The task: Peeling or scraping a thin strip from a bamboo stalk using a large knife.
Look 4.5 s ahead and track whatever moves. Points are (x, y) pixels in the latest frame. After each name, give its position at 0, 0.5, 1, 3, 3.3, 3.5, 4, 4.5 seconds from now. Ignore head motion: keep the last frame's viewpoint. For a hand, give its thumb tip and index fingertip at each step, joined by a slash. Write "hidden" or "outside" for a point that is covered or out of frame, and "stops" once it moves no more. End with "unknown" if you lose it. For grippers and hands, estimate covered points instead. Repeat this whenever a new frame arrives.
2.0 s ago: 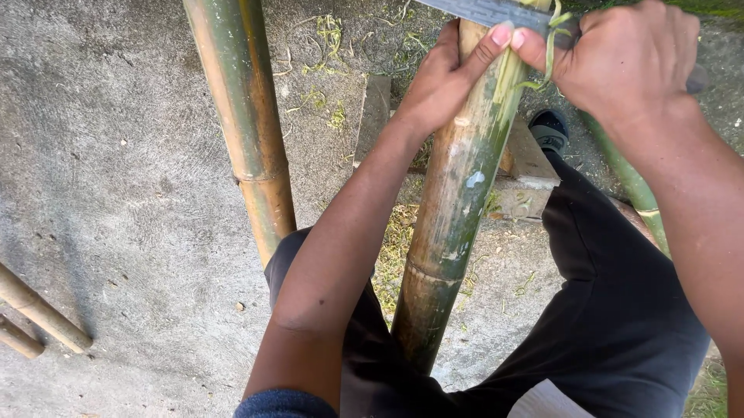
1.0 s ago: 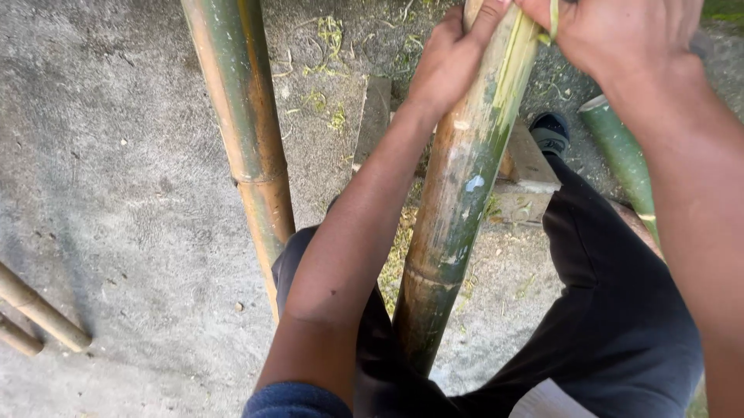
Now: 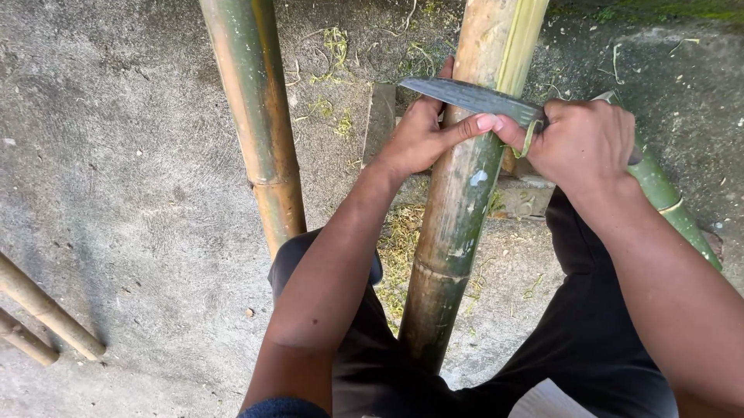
large steel knife: (500, 104) (498, 105) (498, 98) hidden hidden (502, 113) (504, 122) (507, 124)
left hand: (489, 126)/(448, 59) (487, 121)/(447, 60) (487, 116)/(451, 60) (488, 50)/(467, 77) (480, 79)/(457, 68) (485, 128)/(457, 88) (490, 142)/(457, 86) (487, 134)/(454, 82)

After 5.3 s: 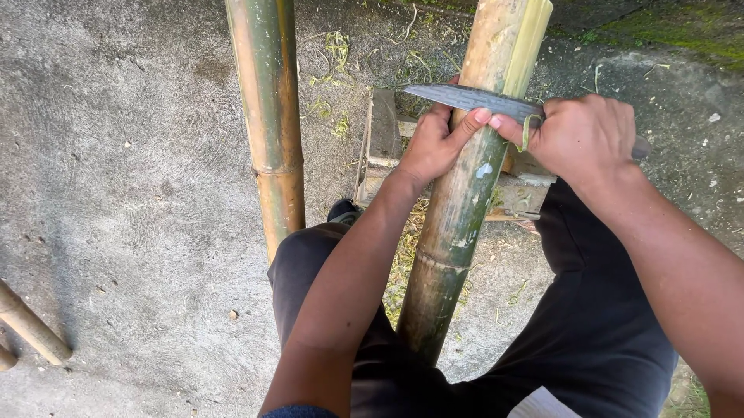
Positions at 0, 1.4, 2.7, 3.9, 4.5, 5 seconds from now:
large steel knife: (500, 103) (504, 69) (535, 28) (541, 73) (547, 22) (521, 114)
left hand: (486, 112)/(460, 76) (487, 77)/(473, 78) (500, 32)/(488, 55) (505, 66)/(492, 67) (518, 15)/(494, 33) (491, 118)/(482, 102)
right hand: (494, 132)/(556, 141) (496, 98)/(564, 107) (516, 50)/(568, 33) (515, 94)/(586, 95) (534, 42)/(595, 63) (502, 135)/(559, 139)

